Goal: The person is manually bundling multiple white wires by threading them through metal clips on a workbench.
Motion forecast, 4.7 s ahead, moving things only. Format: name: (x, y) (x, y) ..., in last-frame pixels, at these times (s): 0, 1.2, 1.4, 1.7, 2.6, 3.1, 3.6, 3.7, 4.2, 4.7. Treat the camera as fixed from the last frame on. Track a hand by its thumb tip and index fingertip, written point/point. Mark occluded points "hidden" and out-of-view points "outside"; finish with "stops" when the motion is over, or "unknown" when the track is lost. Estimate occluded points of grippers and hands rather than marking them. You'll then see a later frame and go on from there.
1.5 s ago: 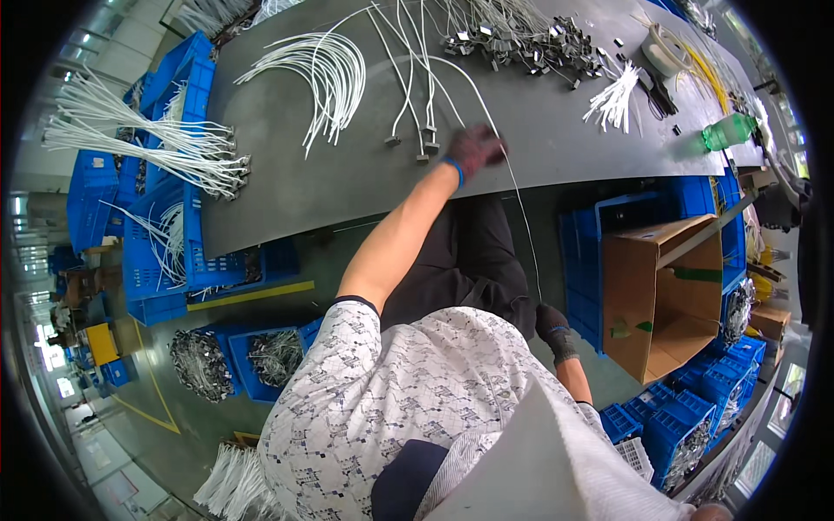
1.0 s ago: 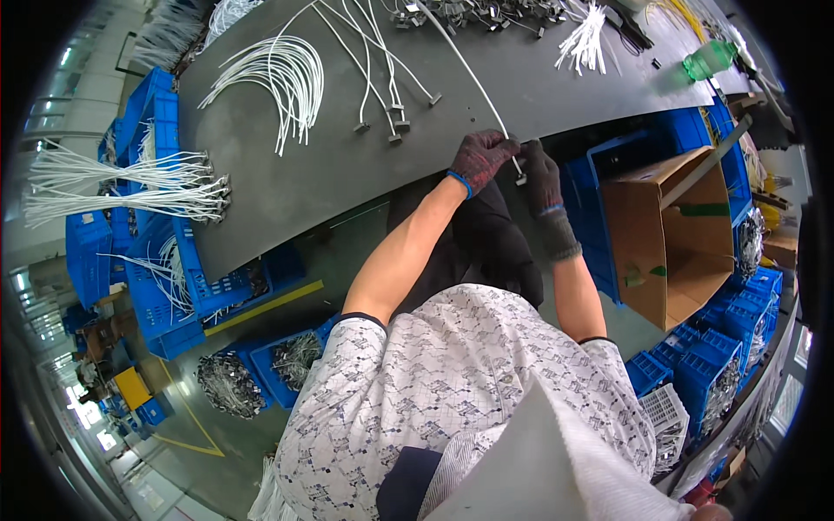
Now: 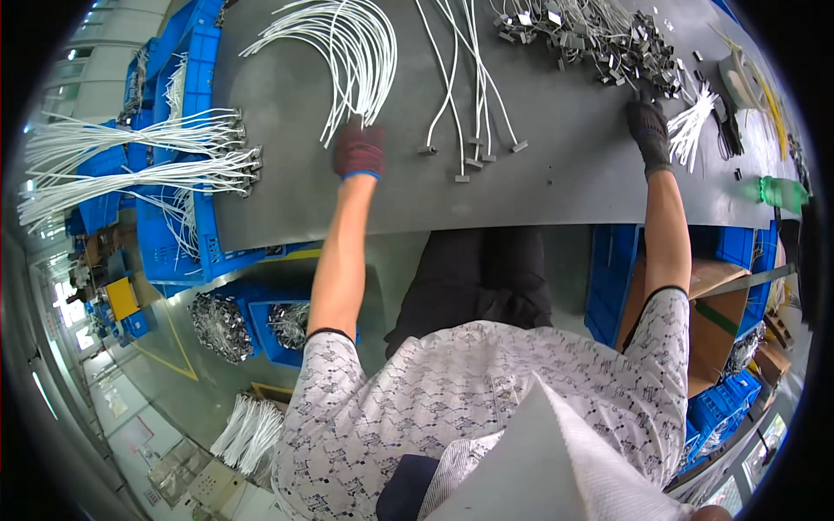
white sleeve tube: hidden (441, 62) (473, 52) outside (551, 125) (511, 59) (519, 63) stops
thin wire with metal clip: (639, 89) (582, 205) (559, 234) (560, 226) (573, 248) (517, 133) hidden hidden hidden hidden
white sleeve tube: hidden hidden hidden hidden hidden hidden hidden hidden (356, 38) (382, 104)
thin wire with metal clip: hidden hidden hidden hidden hidden hidden hidden (624, 75) (626, 98) (599, 238)
left hand: (387, 128)/(375, 127) (500, 177)/(503, 173) (562, 157)/(562, 154) (519, 86)/(522, 87) (579, 244)/(577, 241) (531, 157)/(530, 161) (374, 130)/(361, 131) (374, 131)/(363, 133) (370, 119)/(359, 121) (430, 189)/(436, 182)
right hand: (634, 105)/(641, 101) (553, 323)/(553, 315) (563, 301)/(562, 295) (563, 325)/(562, 322) (577, 263)/(587, 245) (586, 179)/(586, 167) (614, 89)/(620, 77) (612, 88)/(620, 84) (620, 157)/(617, 160) (553, 348)/(559, 339)

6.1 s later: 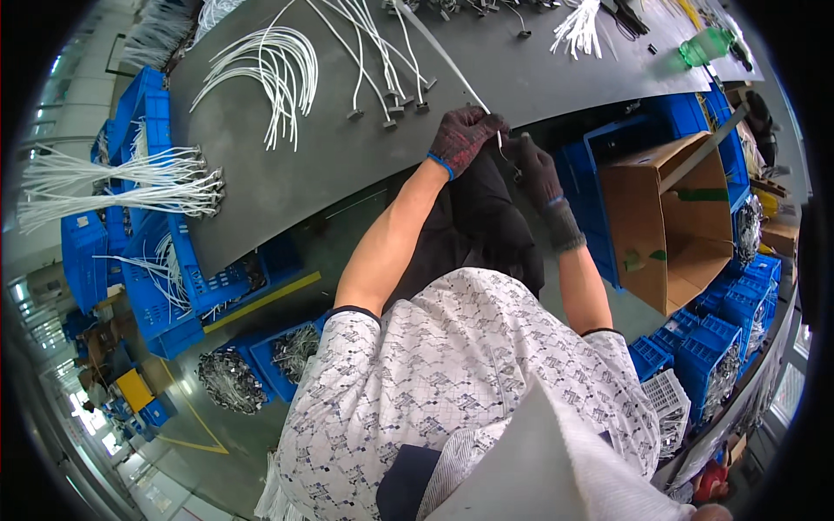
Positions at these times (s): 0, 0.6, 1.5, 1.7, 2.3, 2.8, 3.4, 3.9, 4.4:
white sleeve tube: (443, 55) (436, 48) (398, 19) (398, 19) (398, 19) hidden hidden hidden hidden
thin wire with metal clip: (500, 146) (464, 117) hidden hidden hidden hidden hidden hidden hidden
white sleeve tube: hidden hidden (290, 68) (286, 72) (357, 29) (355, 27) (426, 61) (390, 27) (392, 32)
thin wire with metal clip: hidden hidden (512, 31) (515, 60) (505, 134) (508, 161) (503, 141) (483, 137) (443, 93)
left hand: (497, 121)/(497, 127) (475, 127)/(466, 132) (306, 139)/(301, 145) (311, 150)/(307, 153) (462, 64)/(461, 64) (446, 80)/(448, 81) (491, 113)/(491, 119) (449, 96)/(454, 95) (453, 98)/(456, 105)
right hand: (513, 150)/(506, 152) (466, 136)/(470, 116) (540, 83)/(537, 85) (552, 151)/(553, 140) (538, 238)/(536, 234) (552, 258)/(548, 255) (525, 135)/(511, 144) (510, 154)/(499, 161) (470, 93)/(472, 89)

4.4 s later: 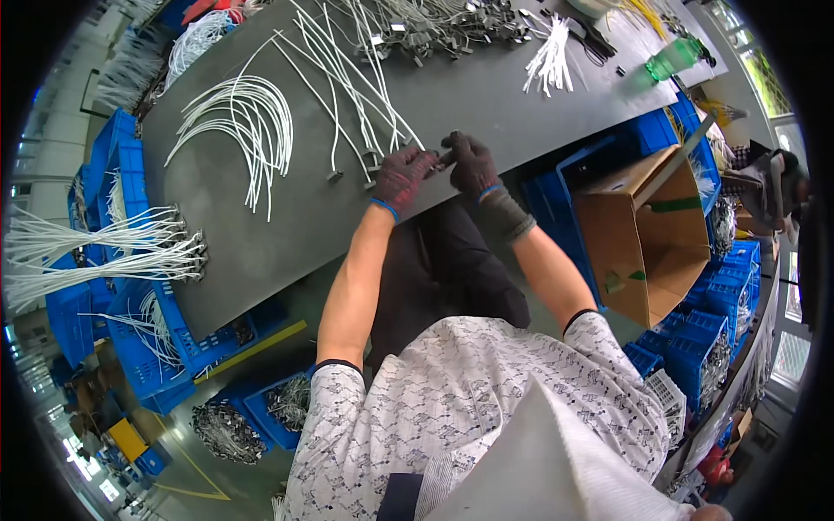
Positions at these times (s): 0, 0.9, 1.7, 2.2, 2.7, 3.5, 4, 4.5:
white sleeve tube: hidden (255, 126) (347, 107) (310, 83) (441, 96) (372, 72) hidden hidden
thin wire with metal clip: hidden (465, 60) (483, 170) (480, 200) (491, 198) (392, 138) hidden hidden
left hand: (434, 157)/(436, 162) (276, 206)/(274, 209) (458, 137)/(459, 135) (418, 113)/(421, 115) (491, 171)/(490, 175) (384, 132)/(386, 139) (272, 202)/(260, 202) (257, 208)/(251, 215)
right hand: (449, 147)/(450, 140) (486, 101)/(490, 106) (521, 283)/(517, 280) (539, 294)/(536, 292) (506, 230)/(500, 230) (487, 130)/(480, 130) (456, 52)/(466, 46) (478, 112)/(480, 103)

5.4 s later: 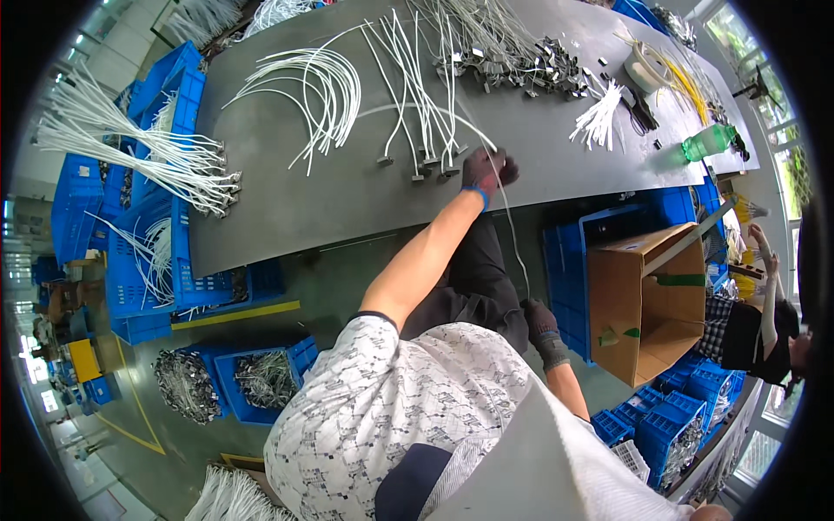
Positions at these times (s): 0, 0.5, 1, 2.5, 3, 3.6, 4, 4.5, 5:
white sleeve tube: (414, 106) (358, 73) (342, 83) (450, 101) hidden hidden hidden hidden hidden
thin wire with metal clip: (508, 215) (513, 217) (503, 230) (480, 164) hidden hidden hidden hidden hidden
white sleeve tube: hidden hidden hidden hidden hidden (294, 104) (359, 114) (364, 54) (455, 90)
thin wire with metal clip: hidden hidden hidden hidden (529, 91) (549, 116) (531, 214) (518, 209) (524, 229)
left hand: (500, 152)/(501, 155) (460, 100)/(464, 106) (441, 108)/(445, 113) (488, 164)/(492, 169) (326, 149)/(305, 146) (326, 177)/(326, 177) (450, 170)/(452, 169) (459, 89)/(462, 94) (495, 164)/(495, 166)
right hand: (530, 310)/(525, 307) (537, 326)/(533, 323) (533, 332)/(530, 327) (526, 163)/(508, 167) (523, 95)/(534, 91) (553, 189)/(551, 190) (533, 333)/(533, 333) (537, 316)/(537, 317) (538, 317)/(536, 312)

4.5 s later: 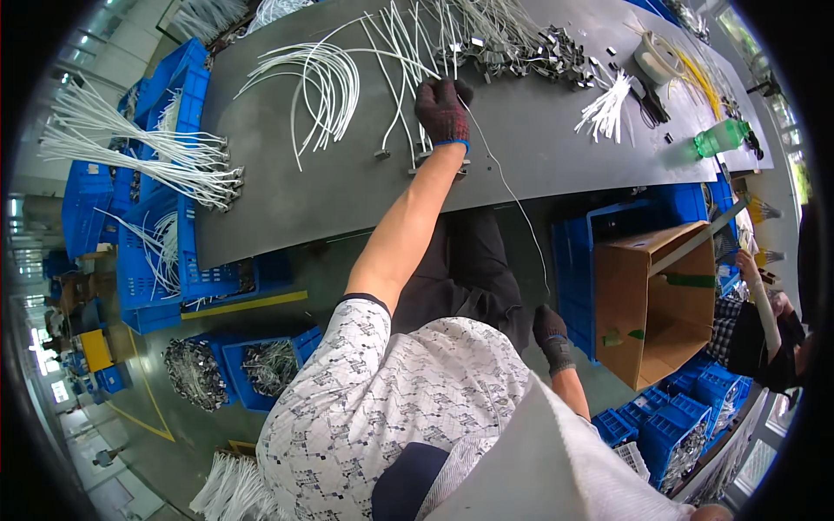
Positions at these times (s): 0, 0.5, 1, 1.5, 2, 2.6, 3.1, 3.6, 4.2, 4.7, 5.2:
white sleeve tube: (349, 51) (448, 82) (380, 68) (418, 85) (457, 114) (457, 120) (446, 112) hidden hidden hidden hidden
thin wire with metal clip: (516, 202) (523, 222) (501, 226) (503, 217) (510, 202) (488, 188) (476, 159) hidden hidden hidden hidden
white sleeve tube: hidden hidden hidden hidden hidden hidden hidden hidden (316, 83) (357, 83) (342, 33)
thin wire with metal clip: hidden hidden hidden hidden hidden hidden hidden hidden (555, 98) (556, 214) (511, 195)
left hand: (448, 81)/(452, 85) (491, 156)/(491, 157) (438, 134)/(434, 138) (444, 107)/(446, 109) (494, 154)/(499, 158) (493, 192)/(494, 191) (474, 153)/(480, 159) (388, 132)/(377, 127) (322, 151)/(316, 155) (419, 155)/(421, 153) (434, 77)/(437, 80)
right hand: (539, 311)/(539, 312) (539, 313)/(538, 307) (561, 301)/(562, 288) (530, 305)/(535, 307) (525, 225)/(524, 214) (487, 199)/(500, 174) (472, 174)/(481, 160) (538, 82)/(539, 65) (560, 115)/(559, 116) (531, 329)/(535, 324) (530, 306)/(533, 303)

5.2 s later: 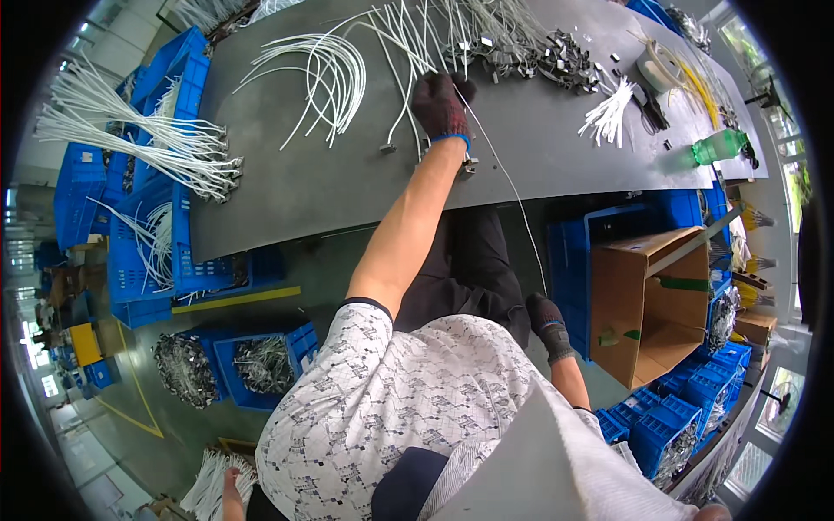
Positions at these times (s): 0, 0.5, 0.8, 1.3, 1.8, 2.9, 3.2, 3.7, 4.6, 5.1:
white sleeve tube: (358, 23) (450, 37) (481, 72) (502, 126) (467, 86) hidden hidden hidden hidden hidden
thin wire with metal clip: (516, 195) (515, 218) (523, 217) (530, 213) (475, 138) hidden hidden hidden hidden hidden
white sleeve tube: hidden hidden hidden hidden hidden (315, 82) (338, 78) (399, 74) (437, 62) (447, 87)
thin wire with metal clip: hidden hidden hidden hidden hidden (541, 89) (536, 113) (536, 182) (509, 225) (505, 231)
left hand: (448, 74)/(451, 77) (500, 132)/(499, 131) (516, 150)/(516, 158) (528, 194)/(524, 197) (476, 146)/(477, 149) (318, 172)/(316, 175) (338, 175)/(347, 171) (488, 142)/(490, 143) (488, 147)/(489, 149) (470, 137)/(475, 139)
right hand: (528, 306)/(530, 303) (527, 301)/(526, 298) (522, 282)/(520, 279) (543, 210)/(530, 206) (514, 147)/(498, 150) (541, 126)/(545, 124) (531, 196)/(534, 187) (537, 300)/(534, 294) stops

